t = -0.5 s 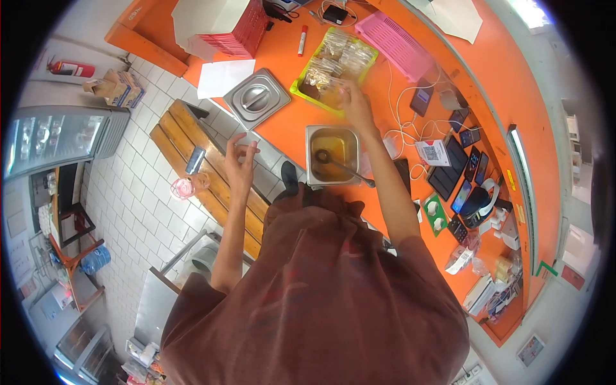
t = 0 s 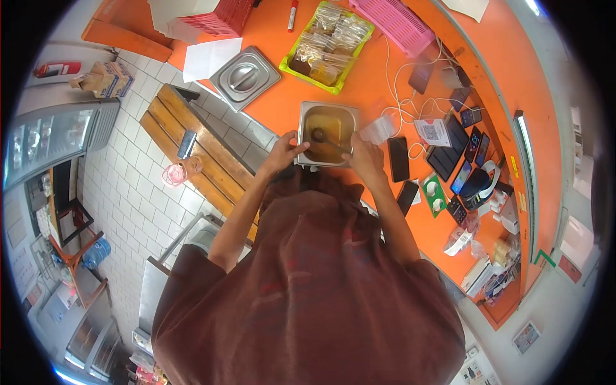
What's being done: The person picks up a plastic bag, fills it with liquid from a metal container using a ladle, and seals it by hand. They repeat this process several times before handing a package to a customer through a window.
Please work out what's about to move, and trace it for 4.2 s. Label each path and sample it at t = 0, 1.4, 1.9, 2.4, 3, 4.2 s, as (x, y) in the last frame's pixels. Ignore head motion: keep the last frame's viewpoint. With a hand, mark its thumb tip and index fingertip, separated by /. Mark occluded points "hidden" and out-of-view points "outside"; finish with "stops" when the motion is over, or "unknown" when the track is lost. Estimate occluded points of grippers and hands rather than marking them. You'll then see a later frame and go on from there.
square metal container: (327, 135) (349, 123) (351, 128) (333, 130) (320, 120) (320, 120)
small dark ladle: (335, 145) (377, 137) (355, 156) (368, 147) (355, 133) (355, 133)
left hand: (309, 142)/(304, 139) (322, 135)/(316, 135) (341, 135)/(338, 129) (317, 135)/(305, 133) (300, 132)/(296, 138) (256, 142)/(260, 144)
right hand: (343, 155)/(355, 148) (380, 150)/(379, 145) (361, 159)/(354, 154) (376, 156)/(369, 150) (370, 146)/(374, 139) (392, 144)/(402, 141)

